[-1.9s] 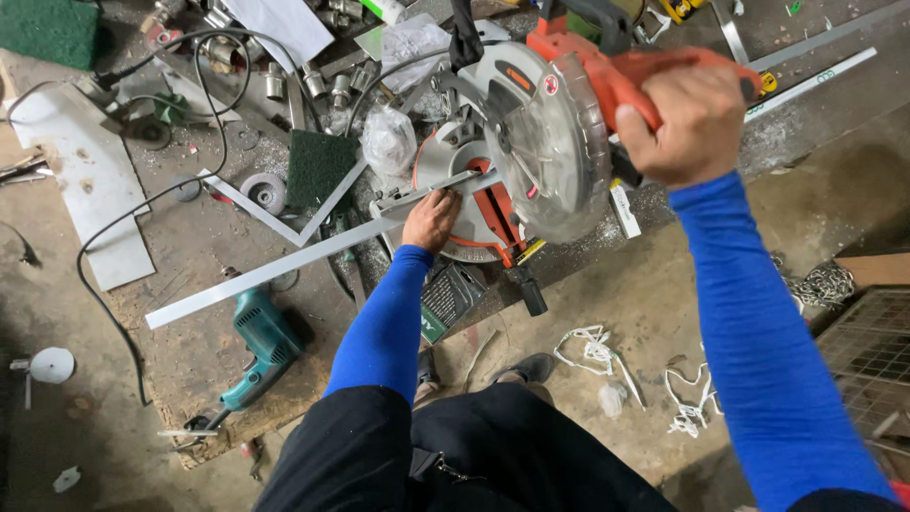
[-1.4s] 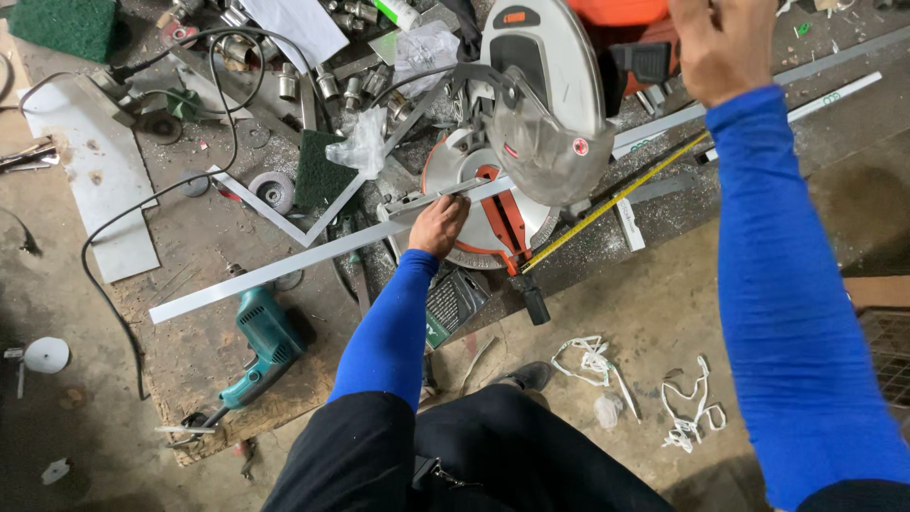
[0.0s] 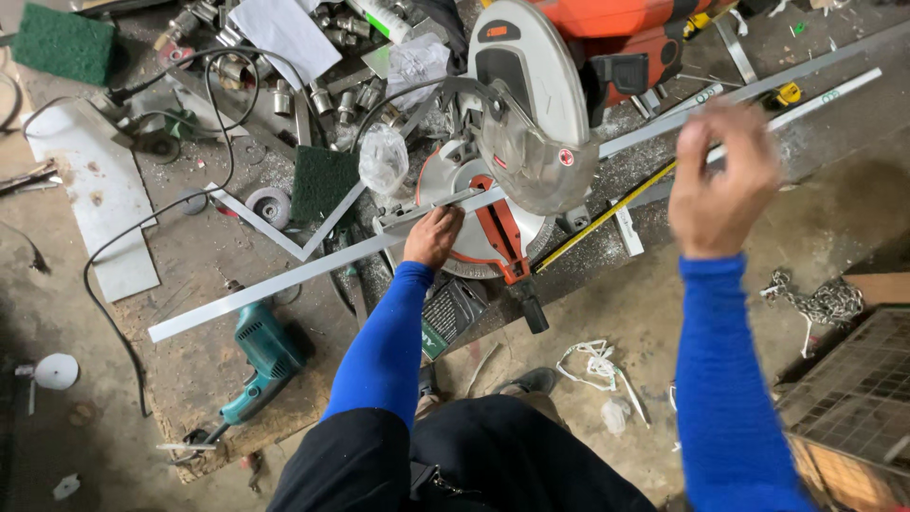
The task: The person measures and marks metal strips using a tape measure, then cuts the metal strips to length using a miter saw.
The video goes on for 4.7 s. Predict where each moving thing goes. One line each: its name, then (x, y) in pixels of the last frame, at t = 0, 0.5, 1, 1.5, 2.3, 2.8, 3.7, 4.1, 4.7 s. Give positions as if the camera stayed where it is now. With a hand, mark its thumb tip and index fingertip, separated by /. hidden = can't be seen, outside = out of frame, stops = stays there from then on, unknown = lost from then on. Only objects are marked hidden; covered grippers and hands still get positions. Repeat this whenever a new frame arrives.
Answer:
orange and grey miter saw: (537, 107) (533, 122) (558, 176) (560, 183) (560, 188) (560, 188) (557, 186) stops
right hand: (696, 138)/(694, 132) (592, 79)/(628, 42) (618, 210)/(645, 191) (616, 208)/(641, 201) (608, 227)/(635, 214) (607, 229)/(634, 216) (608, 227)/(634, 213) (604, 229)/(631, 218) (600, 234)/(627, 220)

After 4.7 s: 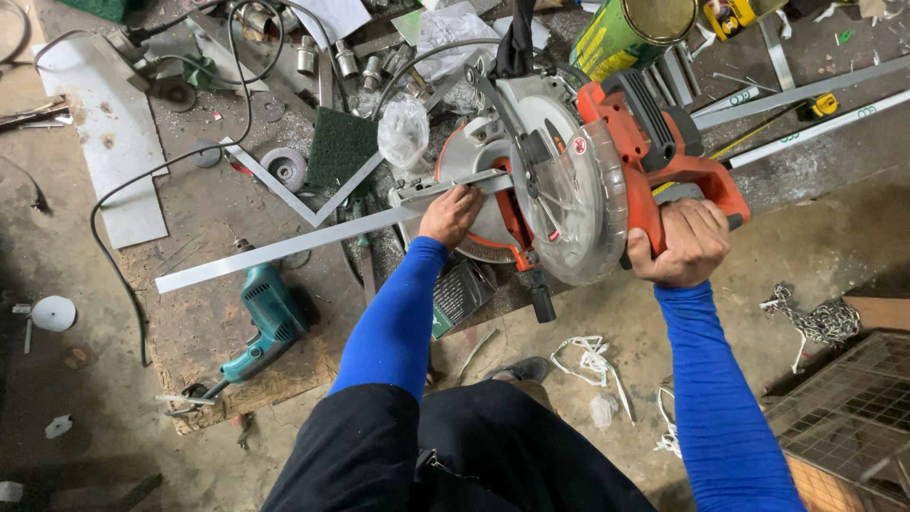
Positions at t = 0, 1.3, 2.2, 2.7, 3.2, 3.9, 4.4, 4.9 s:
orange and grey miter saw: (580, 178) (581, 183) (565, 160) (560, 166) (574, 182) (578, 178) (523, 145) (549, 142)
plain silver metal strip: (334, 233) (331, 229) (476, 170) (842, 208) (769, 173) (713, 199) (740, 127) (728, 162)
left hand: (470, 209)/(483, 189) (463, 203)/(477, 180) (410, 273)/(403, 243) (823, 205)/(863, 169) (777, 170)/(789, 155) (726, 202)/(707, 195) (670, 163)/(654, 152) (736, 82)/(680, 97)
right hand: (632, 224)/(660, 212) (620, 246)/(647, 221) (625, 240)/(636, 205) (623, 275)/(631, 229) (675, 286)/(688, 248) (700, 204)/(709, 187) (746, 138)/(741, 124) (738, 162)/(729, 153)

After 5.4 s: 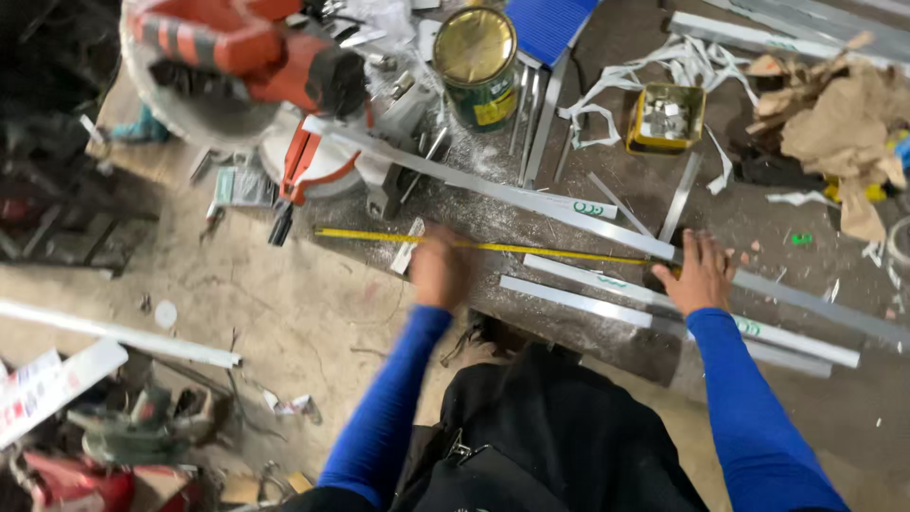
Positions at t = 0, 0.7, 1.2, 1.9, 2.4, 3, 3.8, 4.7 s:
long metal strip: (654, 249) (620, 336) (616, 335) (565, 328) (565, 328) (565, 328) (649, 320) (631, 346)
yellow tape measure: (677, 269) (634, 309) (625, 298) (540, 337) (545, 359) (580, 352) (652, 354) (661, 375)
left hand: (465, 247)/(451, 241) (500, 296)/(488, 289) (476, 303)/(480, 304) (476, 263)/(491, 270) (479, 274)/(491, 278) (441, 260)/(451, 260) (525, 299)/(501, 291) (512, 316)/(506, 299)
right hand: (659, 266)/(688, 233) (629, 280)/(643, 250) (627, 270)/(642, 242) (606, 305)/(590, 304) (577, 353)/(594, 335) (620, 326)/(627, 321) (624, 351)/(647, 316) (647, 359)/(686, 335)

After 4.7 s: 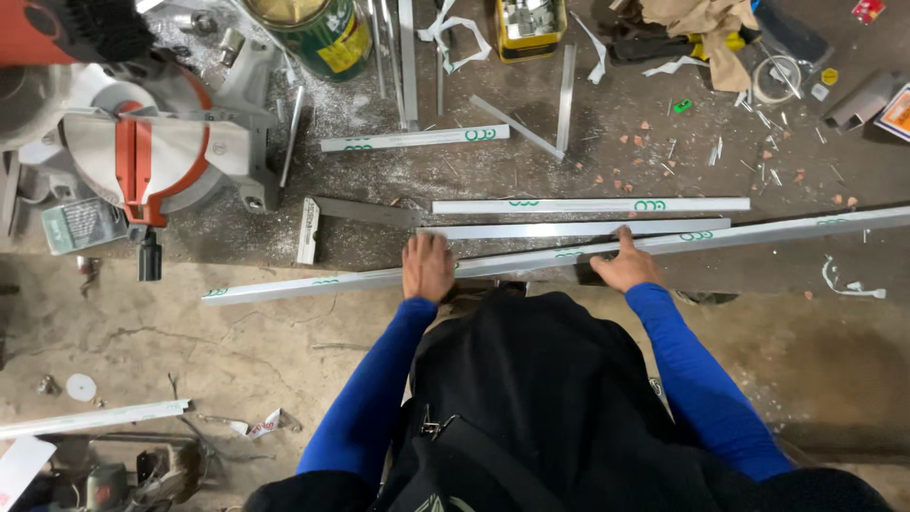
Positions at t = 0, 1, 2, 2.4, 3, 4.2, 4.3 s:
plain silver metal strip: (576, 229) (540, 224) (535, 229) (559, 231) (559, 231) (533, 225) (534, 222)
long metal strip: (576, 253) (597, 258) stops
yellow tape measure: (594, 270) (695, 228) (690, 253) (707, 259) (702, 254) (728, 241) (732, 236)
white metal strip with green logos: (590, 206) (554, 208) (539, 215) (558, 217) (558, 219) (536, 212) (536, 209)
left hand: (456, 258)/(445, 244) (467, 233)/(464, 191) (405, 226)/(380, 220) (414, 231)/(393, 221) (414, 233)/(396, 223) (401, 228)/(382, 219) (399, 226)/(382, 217)
right hand: (596, 261)/(627, 227) (691, 213)/(726, 194) (684, 248)/(698, 217) (693, 248)/(699, 231) (691, 242)/(710, 223) (729, 217)/(711, 221) (730, 211)/(705, 217)

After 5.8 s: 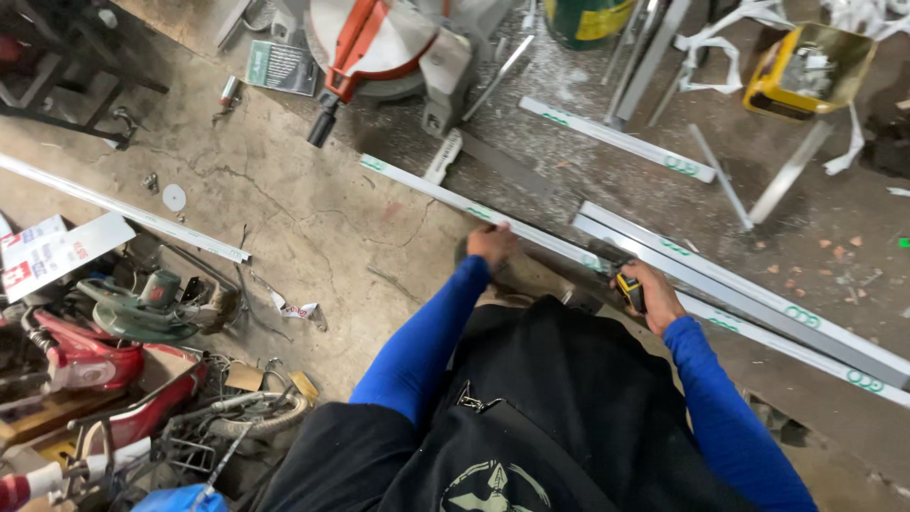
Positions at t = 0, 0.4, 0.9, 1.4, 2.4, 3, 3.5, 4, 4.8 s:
long metal strip: (690, 303) (631, 279) (624, 268) (632, 268) (643, 262) (624, 257) (604, 256) (632, 264) (648, 265)
yellow tape measure: (628, 292) (505, 241) (489, 226) (509, 235) (517, 227) (517, 223) (475, 214) (576, 232) (591, 236)
left hand: (510, 220)/(513, 225) (486, 219)/(487, 231) (444, 209)/(442, 184) (422, 185)/(421, 168) (452, 166)/(449, 152) (437, 187)/(441, 169) (444, 206)/(448, 204) (381, 149)/(377, 154) (386, 148)/(380, 143)
right hand: (629, 268)/(617, 273) (492, 238)/(509, 238) (470, 227)/(494, 220) (492, 234)/(511, 225) (503, 228)/(532, 212) (504, 215)/(538, 206) (463, 219)/(487, 213) (561, 232)/(585, 233) (574, 231)/(606, 235)

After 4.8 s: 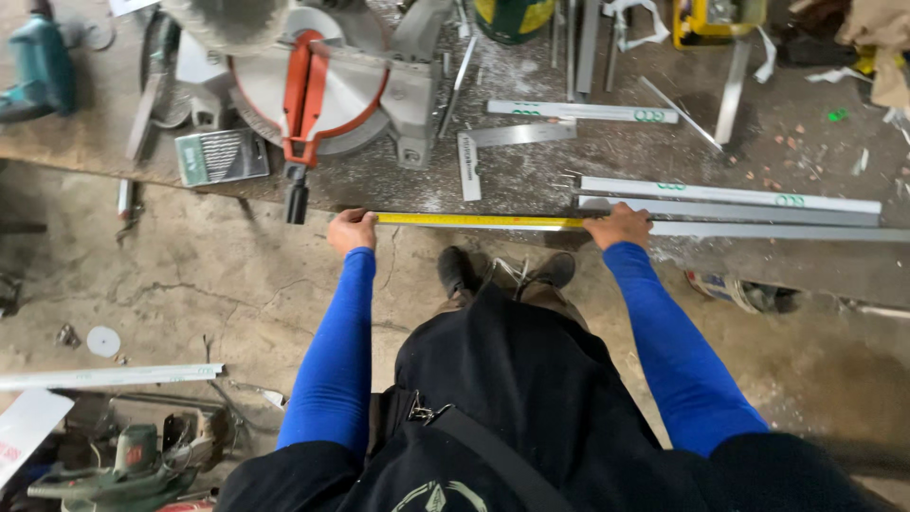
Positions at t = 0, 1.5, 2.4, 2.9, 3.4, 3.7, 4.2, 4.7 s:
long metal strip: (668, 229) (640, 233) (647, 231) (645, 232) (700, 230) (725, 229) (760, 222) (728, 235)
yellow tape measure: (600, 223) (664, 233) (661, 229) (660, 228) (651, 229) (654, 230) (696, 228) (725, 233)
left hand: (371, 214)/(361, 211) (359, 220)/(353, 220) (359, 218)/(353, 217) (362, 219)/(355, 220) (446, 236)/(443, 227) (590, 259)/(598, 231) (602, 260)/(605, 223) (583, 245)/(579, 224)
right hand: (585, 225)/(612, 217) (644, 231)/(674, 220) (646, 230)/(674, 221) (645, 231)/(672, 221) (635, 228)/(663, 218) (640, 226)/(670, 214) (687, 228)/(715, 214) (712, 233)/(738, 226)

